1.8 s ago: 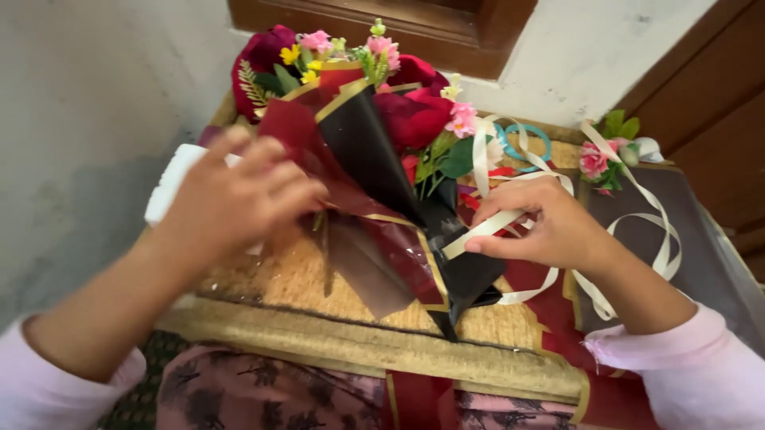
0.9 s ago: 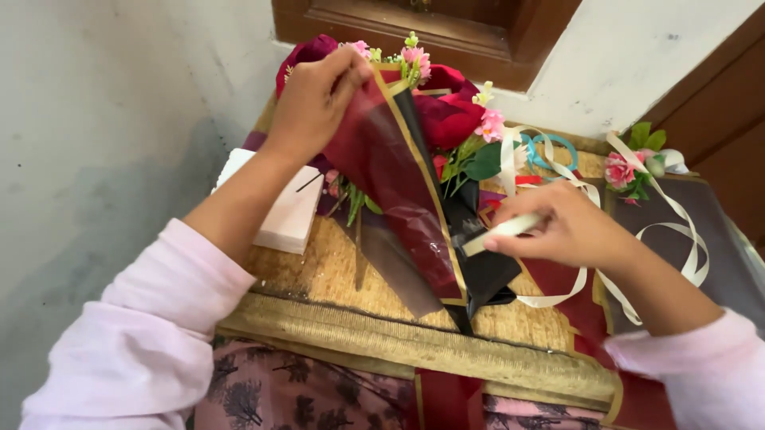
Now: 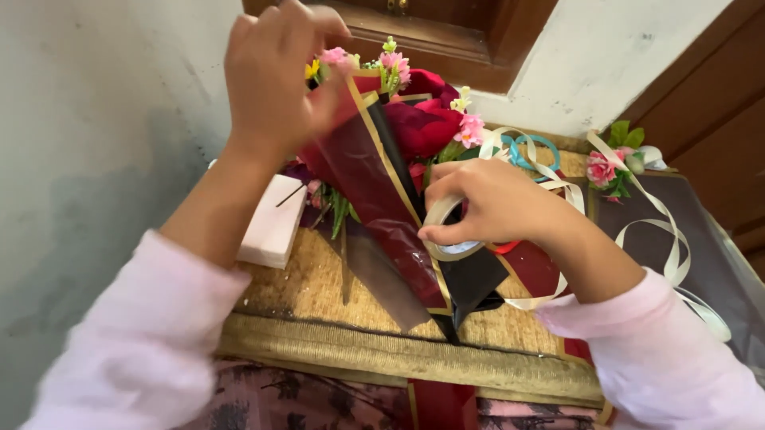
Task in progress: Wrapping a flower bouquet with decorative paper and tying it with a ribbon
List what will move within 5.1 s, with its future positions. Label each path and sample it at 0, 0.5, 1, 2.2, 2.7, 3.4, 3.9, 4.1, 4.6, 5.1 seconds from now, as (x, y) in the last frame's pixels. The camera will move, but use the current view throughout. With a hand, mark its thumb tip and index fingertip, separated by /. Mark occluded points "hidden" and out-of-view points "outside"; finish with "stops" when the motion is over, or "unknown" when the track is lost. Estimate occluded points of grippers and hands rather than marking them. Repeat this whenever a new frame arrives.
bouquet wrapped in black and maroon paper: (400, 185) (395, 179) (399, 177) (388, 168) (389, 167) (394, 170) stops
roll of clear tape: (452, 228) (480, 232) (502, 234) (534, 217) (539, 214) (530, 215) (527, 214) (523, 214) (514, 222) (511, 222)
left hand: (344, 62)/(341, 37) (439, 290)/(440, 268) (433, 276)/(449, 270) (430, 271)/(472, 213) (430, 275)/(483, 241) (438, 280)/(468, 241) (441, 274)/(483, 201) (440, 276)/(486, 197) (440, 278)/(492, 210) (439, 284)/(477, 239)
right hand: (431, 236)/(440, 221) (458, 241)/(459, 207) (502, 245)/(514, 240) (525, 237)/(534, 214) (535, 229)/(542, 208) (526, 223)/(533, 205) (526, 223)/(532, 204) (525, 222)/(530, 203) (516, 223)/(518, 209) (521, 215)/(521, 201)

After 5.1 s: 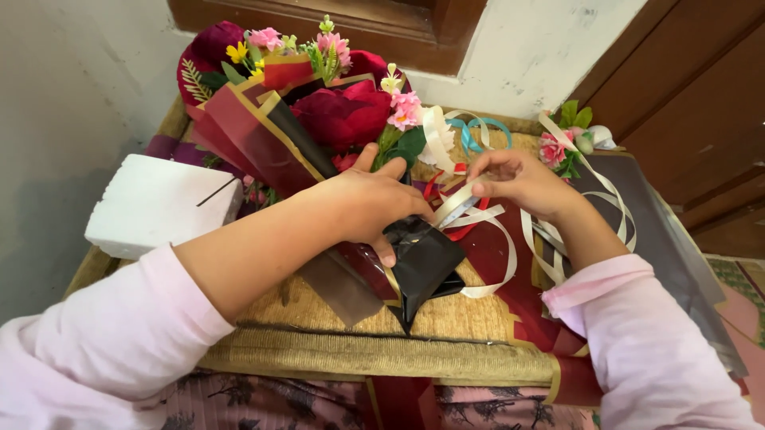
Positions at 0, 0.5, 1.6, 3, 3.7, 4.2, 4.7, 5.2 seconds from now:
bouquet wrapped in black and maroon paper: (335, 159) (333, 160) (338, 151) (362, 183) (363, 179) (368, 178) (366, 175) (369, 171)
roll of clear tape: (460, 202) (463, 203) (477, 215) (506, 176) (504, 172) (508, 166) (504, 206) (497, 187)
metal scissors: (547, 233) (547, 233) (605, 270) (590, 255) (560, 252) (573, 253) (582, 246) (599, 256)
left hand: (386, 269)/(425, 222) (380, 266)/(416, 226) (433, 218)/(442, 203) (488, 193)/(494, 183) (488, 189)/(495, 180) (488, 186)/(491, 175) (487, 198)/(502, 180) (470, 214)/(499, 175)
right hand: (468, 194)/(468, 180) (519, 205)/(508, 160) (639, 292)/(651, 289) (624, 273)/(605, 279) (577, 267)/(576, 284) (598, 274)/(587, 282) (604, 259)/(604, 260) (471, 211)/(476, 206)

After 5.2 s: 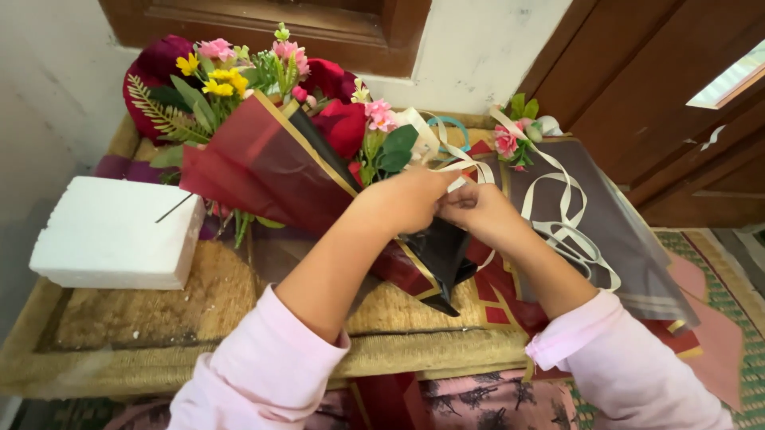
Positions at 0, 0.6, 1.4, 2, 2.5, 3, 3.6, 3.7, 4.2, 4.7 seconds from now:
bouquet wrapped in black and maroon paper: (332, 177) (330, 176) (334, 180) (336, 178) (338, 177) (339, 178) (334, 178) (335, 178) (343, 196) (461, 92)
left hand: (432, 214)/(457, 175) (427, 234)/(443, 169) (420, 251)/(433, 176) (421, 250)/(433, 185) (425, 219)/(441, 192) (418, 255)/(429, 188) (417, 229)/(430, 190) (414, 244)/(434, 188) (397, 279)/(352, 294) (402, 223)/(366, 137)
right hand: (433, 211)/(438, 205) (438, 205)/(435, 209) (431, 212)/(433, 212) (440, 214)/(437, 214) (434, 223)/(431, 214) (433, 225)/(441, 216) (437, 229)/(432, 236) (430, 229)/(427, 236) (417, 253)/(417, 248) (435, 214)/(462, 191)

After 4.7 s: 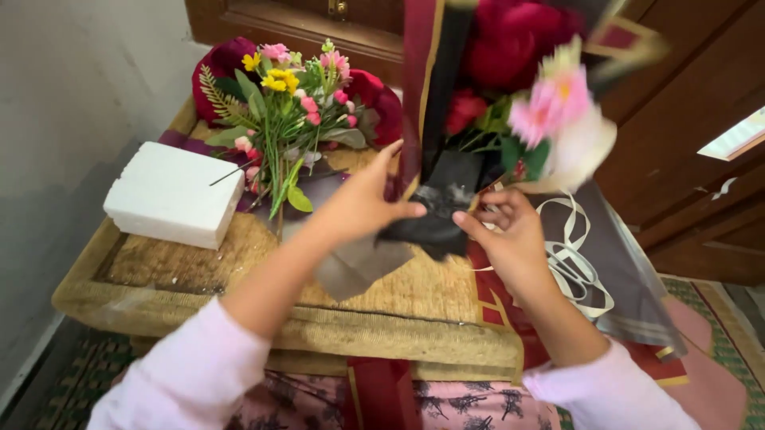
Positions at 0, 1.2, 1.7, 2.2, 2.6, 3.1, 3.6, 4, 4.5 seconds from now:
bouquet wrapped in black and maroon paper: (490, 113) (475, 111) (474, 117) (450, 97) (443, 111) (437, 110) (443, 104) (437, 113) (445, 118)
left hand: (428, 218)/(404, 143) (396, 143)/(384, 154) (399, 146)/(382, 151) (378, 102)/(373, 125) (358, 96)/(349, 114) (354, 83)/(348, 105) (316, 64)/(316, 87) (307, 59)/(300, 88) (292, 77)/(288, 97)
right hand: (457, 217)/(483, 201) (439, 201)/(456, 185) (425, 190)/(444, 194) (439, 172)/(452, 173) (436, 188)/(458, 188) (436, 182)/(460, 179) (445, 186)/(457, 189) (452, 199)/(464, 196) (469, 197)/(468, 209)

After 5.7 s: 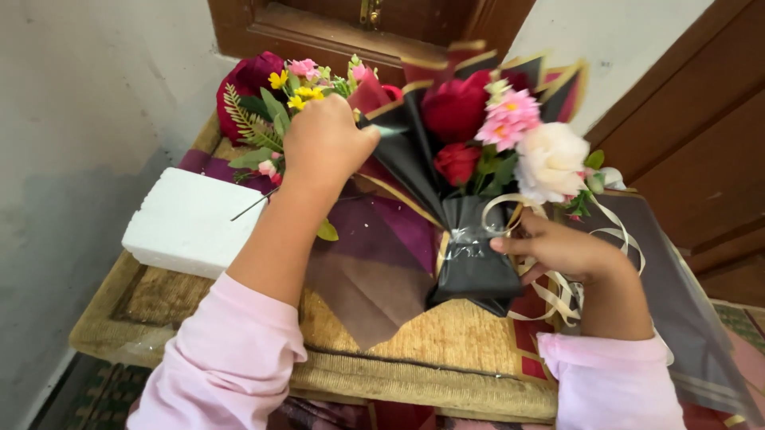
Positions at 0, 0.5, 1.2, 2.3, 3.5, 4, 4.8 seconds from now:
bouquet wrapped in black and maroon paper: (469, 161) (453, 171) (445, 176) (463, 224) (460, 228) stops
left hand: (361, 135)/(342, 142) (371, 115)/(361, 115) (348, 139)/(341, 100) (359, 212)/(347, 195) (365, 202)/(364, 205) (368, 209)/(347, 222) (361, 235)/(358, 234)
right hand: (497, 242)/(496, 230) (489, 252)/(506, 254) (489, 257)/(505, 279) (554, 245)/(553, 235) (412, 290)/(408, 278) (416, 296)/(398, 283) (432, 277)/(413, 261)

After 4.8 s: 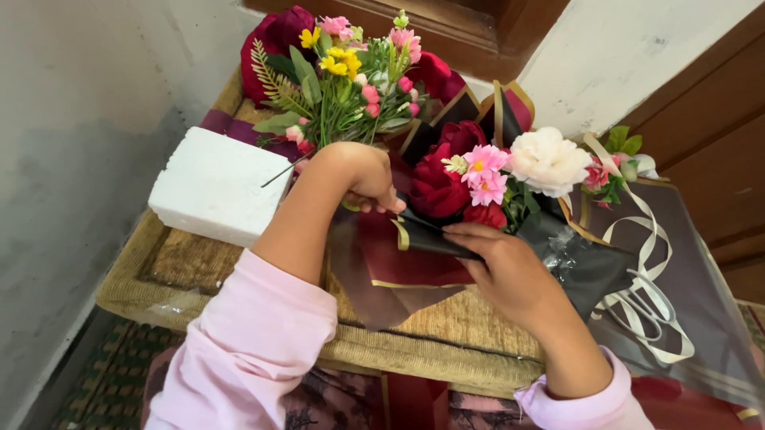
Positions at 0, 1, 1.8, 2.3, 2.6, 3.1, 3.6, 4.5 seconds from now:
bouquet wrapped in black and maroon paper: (493, 209) (495, 204) (492, 252) (496, 251) (494, 250) (500, 254) (509, 260) (501, 232)
left hand: (388, 207)/(384, 207) (409, 257)/(400, 231) (382, 196)/(369, 193) (390, 193)/(380, 193) (390, 169)/(376, 161) (507, 136)/(487, 146) (521, 137)/(467, 139) (563, 361)/(561, 343)
right hand: (462, 254)/(443, 238) (494, 277)/(481, 253) (526, 330)/(510, 311) (535, 332)/(517, 317) (532, 331)/(513, 317) (526, 333)/(512, 318) (537, 344)/(523, 311) (589, 269)/(576, 242)

